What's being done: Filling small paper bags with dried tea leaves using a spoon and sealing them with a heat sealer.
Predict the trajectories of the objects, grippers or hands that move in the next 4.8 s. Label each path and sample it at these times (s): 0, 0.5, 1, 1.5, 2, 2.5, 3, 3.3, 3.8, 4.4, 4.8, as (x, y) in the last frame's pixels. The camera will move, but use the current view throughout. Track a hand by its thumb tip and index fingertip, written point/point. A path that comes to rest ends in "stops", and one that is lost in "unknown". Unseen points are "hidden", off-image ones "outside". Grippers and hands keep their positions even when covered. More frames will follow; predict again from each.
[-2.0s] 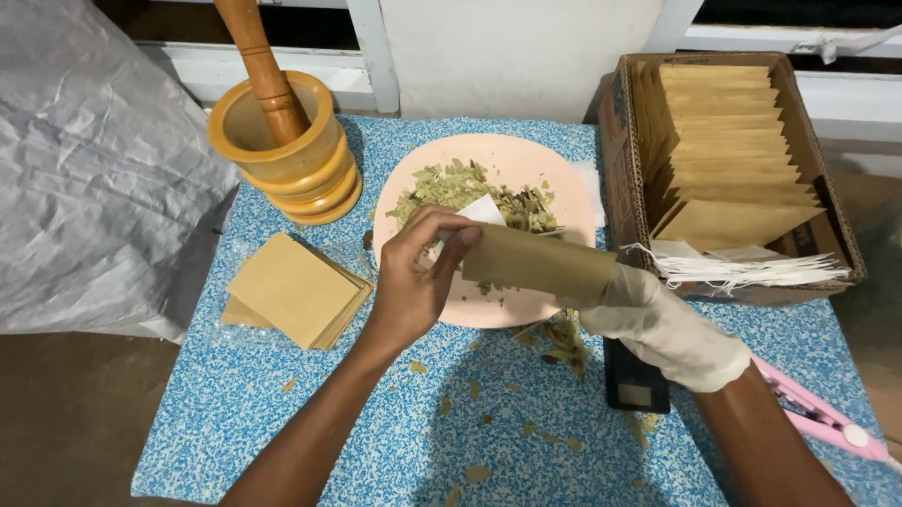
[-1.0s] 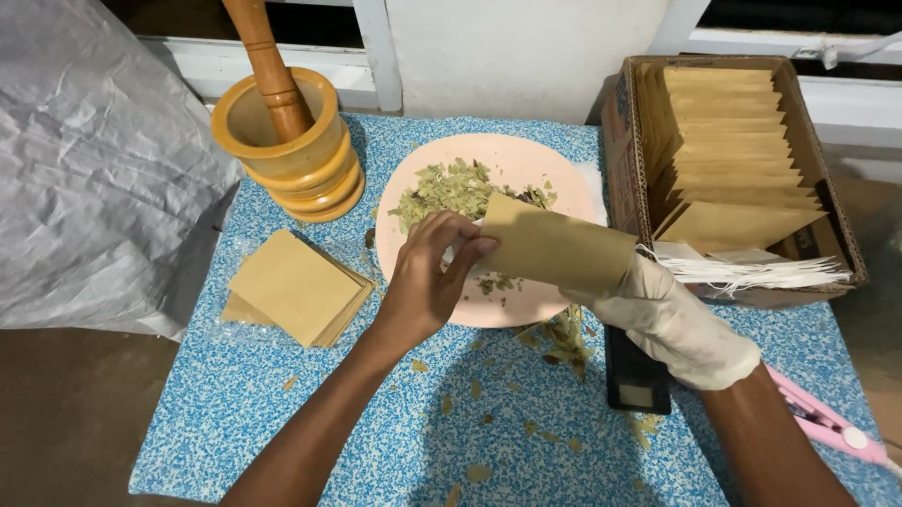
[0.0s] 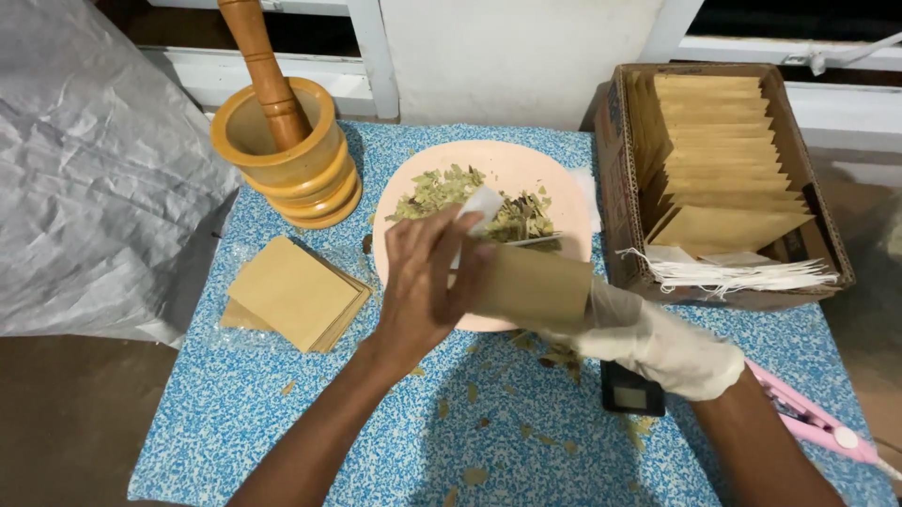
brown paper pouch: (524, 284) (510, 313) (509, 317) (506, 313) (493, 299) (493, 290) (508, 309) (501, 296) (486, 278) (475, 273) (475, 271)
white filled tea bag: (476, 215) (554, 269) (554, 277) (550, 274) (540, 266) (524, 245) (552, 278) (571, 261) (596, 252) (561, 271) (560, 272)
left hand: (484, 253)/(478, 220) (551, 380)/(544, 288) (549, 366)/(545, 288) (552, 355)/(542, 285) (553, 345)/(532, 273) (545, 327)/(524, 254) (553, 359)/(544, 288) (554, 340)/(529, 264) (543, 322)/(506, 243) (536, 313)/(500, 236) (537, 312)/(499, 231)
right hand: (573, 355)/(536, 291) (534, 388)/(496, 308) (530, 410)/(481, 314) (543, 402)/(488, 321) (528, 390)/(489, 317) (576, 289)/(565, 274) (547, 296)/(553, 244) (576, 275)/(590, 233) (572, 267)/(591, 228) (546, 293)/(565, 236) (545, 295)/(568, 237)

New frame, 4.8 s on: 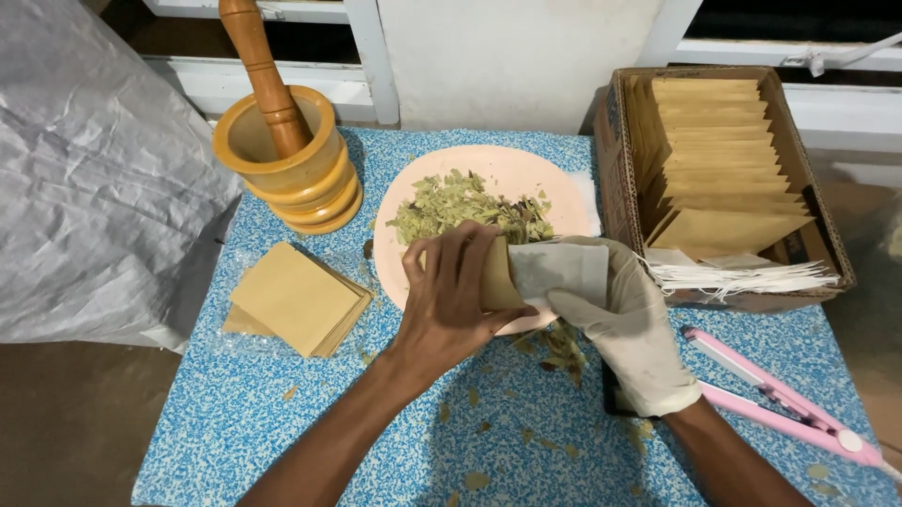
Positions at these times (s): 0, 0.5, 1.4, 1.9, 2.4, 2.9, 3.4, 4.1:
brown paper pouch: (474, 273) (476, 276) (480, 283) (482, 284) (486, 288) (489, 290) (492, 291) (494, 299)
white filled tea bag: (558, 273) (552, 272) (548, 282) (548, 285) (545, 288) (541, 293) (534, 297) hidden
left hand: (536, 314)/(497, 233) (537, 316)/(504, 237) (537, 320)/(512, 241) (536, 318)/(514, 247) (534, 320)/(517, 248) (538, 318)/(521, 252) (535, 337)/(523, 252) (540, 366)/(526, 254)
right hand: (544, 297)/(567, 238) (538, 302)/(560, 247) (541, 301)/(552, 258) (554, 299)/(556, 253) (541, 301)/(549, 256) (540, 302)/(546, 264) (539, 305)/(537, 289) (550, 325)/(535, 309)

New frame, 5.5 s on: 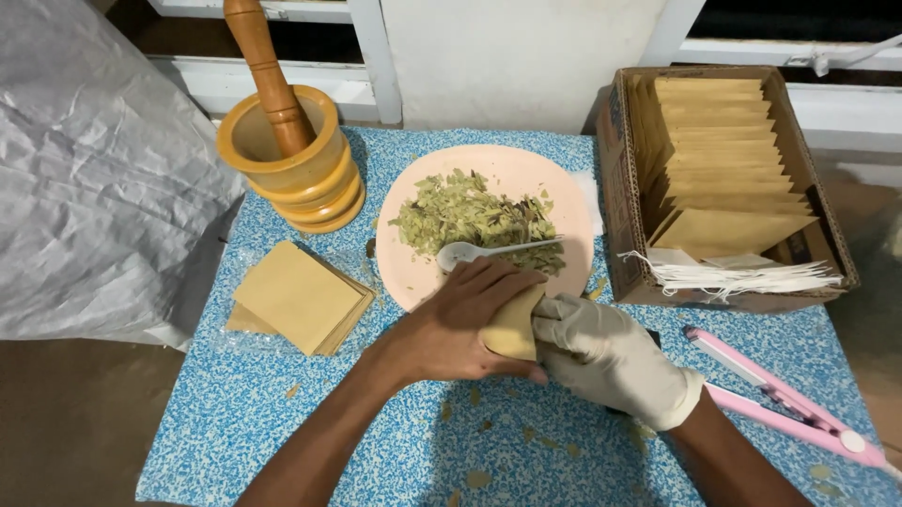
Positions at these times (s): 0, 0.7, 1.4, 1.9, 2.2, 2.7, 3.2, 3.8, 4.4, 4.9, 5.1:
brown paper pouch: (503, 323) (512, 332) (519, 335) (519, 333) (518, 333) (504, 314) (504, 308) (502, 290) (535, 310) (532, 324) (528, 327)
left hand: (540, 385)/(541, 281) (544, 396)/(550, 293) (549, 389)/(535, 357) (553, 391)/(557, 294) (553, 390)/(559, 302) (540, 371)/(542, 267) (542, 368)/(540, 258) (547, 335)/(520, 236) (520, 283)/(519, 275) (533, 291)/(523, 309) (525, 283)/(513, 311)
right hand: (537, 340)/(526, 348) (539, 362)/(534, 369) (541, 356)/(538, 366) (554, 348)/(508, 339) (542, 384)/(527, 352) (532, 345)/(530, 317) (530, 333)/(534, 297) (539, 308)/(520, 278) (548, 300)/(545, 271) (549, 296)/(539, 277) (556, 304)/(542, 280)

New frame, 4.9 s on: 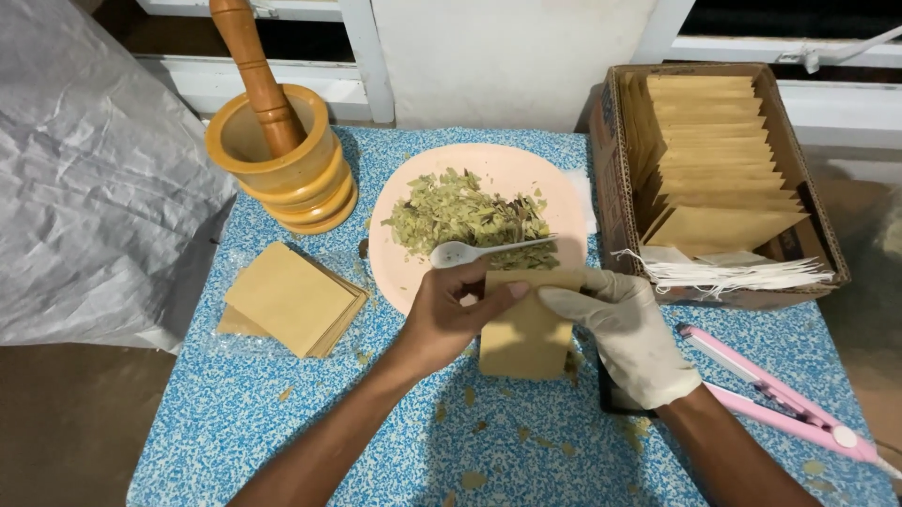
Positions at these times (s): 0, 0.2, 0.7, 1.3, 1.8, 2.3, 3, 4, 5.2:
pink heat sealer: (782, 403) (782, 403) (782, 403) (782, 403) (782, 403) (766, 394) (741, 366) (585, 312) (585, 312)
left hand: (528, 290)/(519, 308) (521, 281)/(509, 309) (512, 280)/(519, 278) (513, 279)/(520, 274) (512, 276)/(518, 272) (508, 277)/(519, 278) (510, 283)/(520, 296) (528, 305)/(537, 293) (526, 310)/(534, 298)
right hand: (545, 294)/(535, 275) (552, 302)/(538, 278) (542, 290)/(547, 270) (547, 289)/(554, 265) (548, 283)/(545, 263) (743, 362)/(756, 350) (739, 406)/(712, 323) (559, 337)/(555, 299) (560, 327)/(579, 325)

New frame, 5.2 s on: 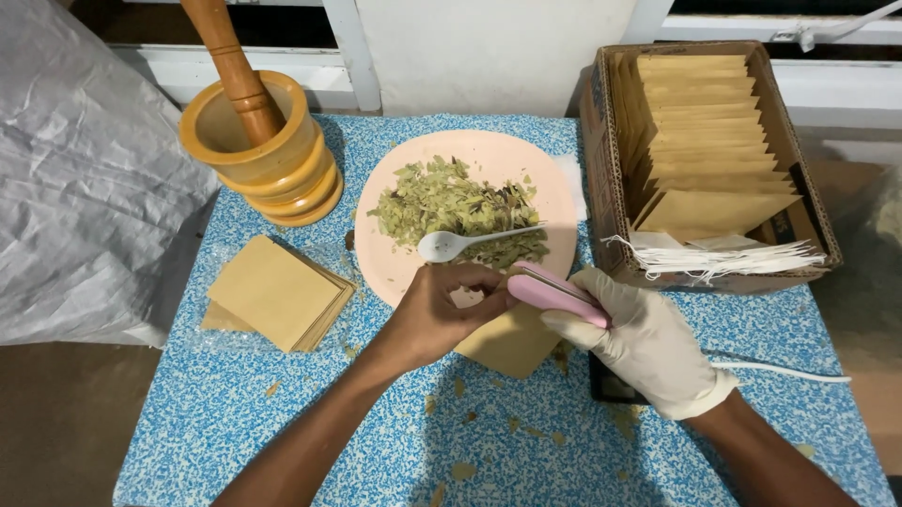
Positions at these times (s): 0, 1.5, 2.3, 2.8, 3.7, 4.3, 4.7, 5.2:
left hand: (512, 300)/(520, 288) (516, 302)/(521, 294) (520, 305)/(523, 300) (519, 315)/(519, 311) (529, 328)/(520, 315) (519, 304)/(519, 312) (518, 303)/(519, 304) (513, 291)/(515, 294)
right hand: (548, 316)/(567, 314) (557, 307)/(561, 303) (560, 304)/(544, 270) (563, 311)/(570, 302) (561, 305)/(573, 314) (567, 305)/(572, 307) (568, 303)/(580, 308) (568, 305)/(593, 318)

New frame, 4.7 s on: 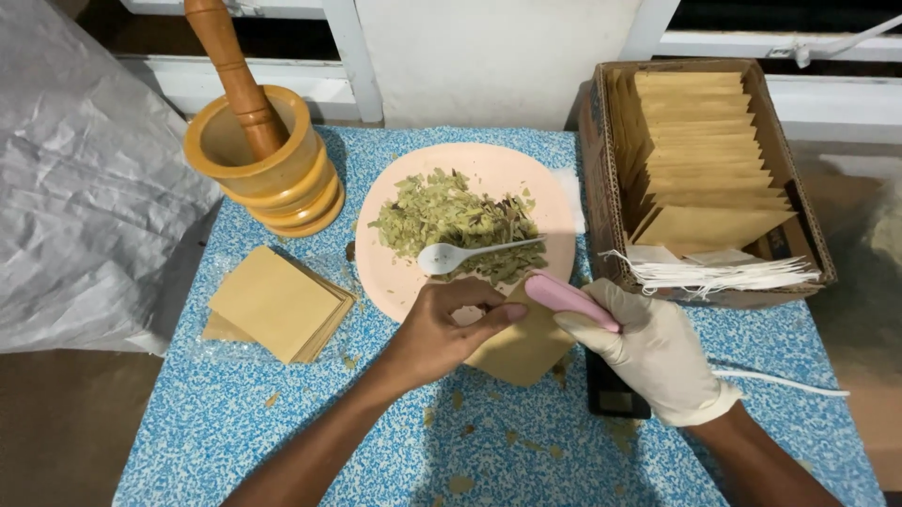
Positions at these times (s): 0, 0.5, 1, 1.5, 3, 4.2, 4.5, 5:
brown paper pouch: (524, 331) (521, 333) (524, 335) (524, 335) (525, 333) (529, 327) (533, 324) (537, 316)
pink heat sealer: (581, 307) (579, 306) (580, 306) (579, 307) (579, 306) (588, 299) (594, 295) (599, 289)
left hand: (517, 317)/(518, 317) (512, 305)/(514, 308) (513, 307)/(516, 307) (514, 308)/(517, 308) (507, 305)/(515, 301) (505, 309)/(502, 315) (505, 307)/(496, 317) (501, 303)/(493, 320)
right hand: (566, 317)/(578, 321) (566, 318)/(591, 332) (566, 317)/(570, 320) (565, 317)/(612, 334) (563, 318)/(571, 321) (573, 307)/(554, 286) (576, 302)/(567, 300) (585, 296)/(584, 299)

